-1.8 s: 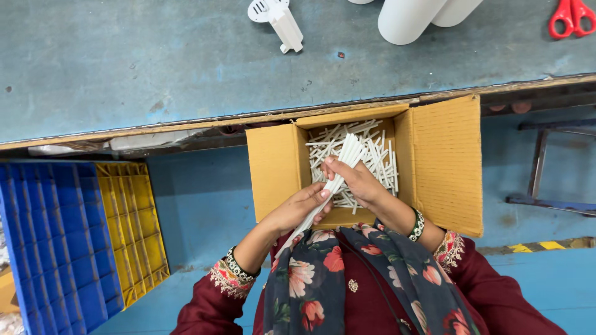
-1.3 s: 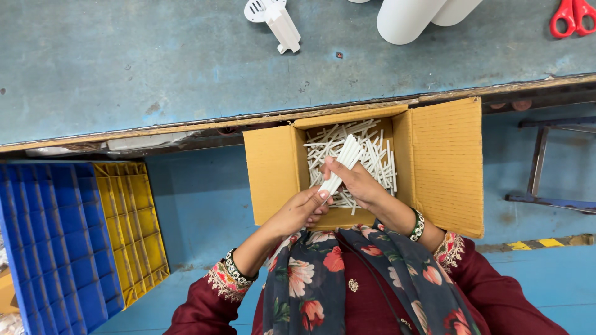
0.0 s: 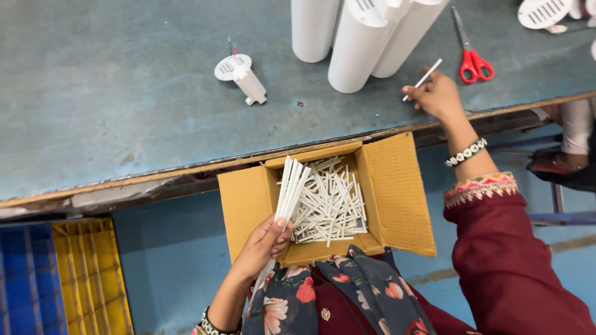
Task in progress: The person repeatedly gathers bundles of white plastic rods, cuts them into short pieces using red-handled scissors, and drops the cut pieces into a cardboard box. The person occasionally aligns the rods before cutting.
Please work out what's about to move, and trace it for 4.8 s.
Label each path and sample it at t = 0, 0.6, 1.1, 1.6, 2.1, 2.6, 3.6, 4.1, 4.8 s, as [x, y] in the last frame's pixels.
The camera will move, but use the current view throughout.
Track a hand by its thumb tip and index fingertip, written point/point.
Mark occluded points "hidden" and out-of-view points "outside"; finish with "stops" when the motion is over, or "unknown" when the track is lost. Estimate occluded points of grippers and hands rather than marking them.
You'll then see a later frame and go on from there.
bundle of long white plastic rods: [284, 209] [280, 210] [276, 215] [285, 214] [286, 209] [306, 225] [310, 231] [317, 238] [315, 242]
single short white plastic rod: [422, 80] [382, 85] stops
red-handled scissors: [468, 50] [465, 56] [472, 106] [484, 202] [335, 241] [317, 245] [321, 246] stops
left hand: [281, 220]/[291, 229] [277, 220]/[286, 227] [276, 222]/[286, 228] [284, 220]/[294, 227] [284, 218]/[296, 224] [299, 236]/[303, 243] [305, 241]/[311, 255] [313, 248]/[314, 264] [318, 248]/[314, 265]
right hand: [405, 86]/[423, 67] [462, 80]/[483, 69] unknown

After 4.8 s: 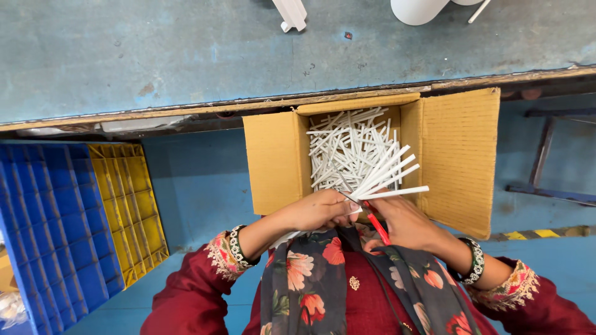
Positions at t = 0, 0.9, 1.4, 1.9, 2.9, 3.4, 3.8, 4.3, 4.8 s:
bundle of long white plastic rods: [352, 198] [297, 207] [301, 190] [301, 184] [331, 187] [333, 188] [334, 188] [336, 169] [340, 174]
single short white plastic rod: [480, 10] [480, 10] [480, 10] outside [345, 186] hidden hidden hidden hidden
red-handled scissors: [366, 207] [369, 189] [586, 32] [573, 2] stops
left hand: [354, 205]/[348, 221] [324, 179]/[328, 190] [322, 160]/[329, 169] [312, 154]/[322, 161] [355, 156]/[365, 165] [355, 158]/[363, 167] [355, 159]/[361, 169] [367, 139]/[370, 106] [383, 149]/[404, 132]
right hand: [365, 251]/[361, 199] [368, 228]/[365, 199] [573, 44]/[588, 39] [485, 19]/[477, 15] [370, 160]/[365, 149] [369, 162]/[370, 152] [369, 164]/[370, 157] [387, 143]/[378, 124] [395, 142]/[379, 141]

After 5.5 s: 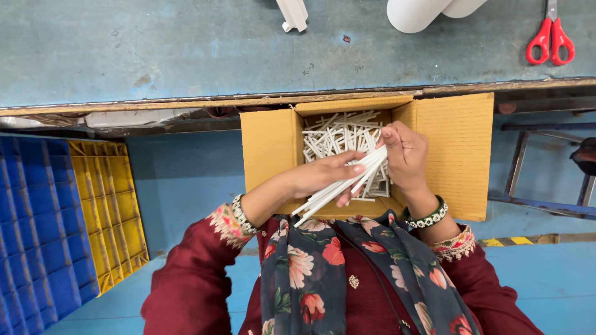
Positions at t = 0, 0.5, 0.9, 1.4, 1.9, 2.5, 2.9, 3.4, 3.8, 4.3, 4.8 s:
bundle of long white plastic rods: [343, 181] [347, 176] [346, 181] [344, 165] [332, 156] [324, 174] [322, 171] [322, 146] [339, 145] [363, 183] [353, 162]
red-handled scissors: [551, 20] [551, 20] [551, 20] [551, 20] [551, 20] [557, 17] [592, 55] [595, 146] [460, 168] [393, 109] [452, 97]
left hand: [361, 166]/[374, 164] [344, 182]/[346, 191] [345, 186]/[346, 196] [336, 179]/[335, 185] [327, 169]/[333, 175] [325, 187]/[335, 189] [323, 185]/[333, 187] [324, 164]/[333, 165] [340, 168]/[349, 168] [361, 196]/[359, 200] [343, 186]/[343, 188]
right hand: [384, 128]/[381, 144] [379, 126]/[380, 143] [379, 128]/[377, 144] [383, 126]/[372, 122] [564, 64]/[570, 60] [519, 53]/[558, 56] [540, 77]/[569, 76] [571, 179]/[580, 156] [422, 192]/[436, 156] [391, 130]/[371, 126] [436, 134]/[407, 107]

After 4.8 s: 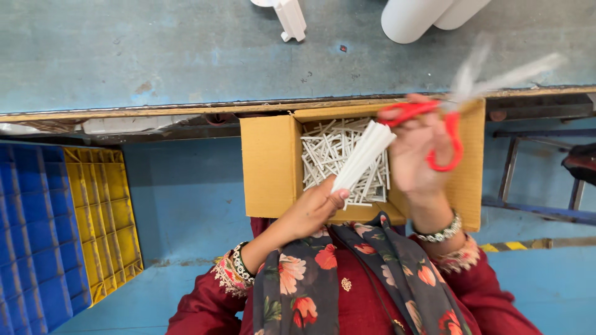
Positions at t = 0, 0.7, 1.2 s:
red-handled scissors: [450, 105] [369, 205] [369, 205]
left hand: [346, 191]/[346, 193] [345, 196]/[344, 200] [348, 195]/[347, 205]
right hand: [435, 140]/[407, 114] [371, 250]/[364, 203] [372, 253]/[363, 201]

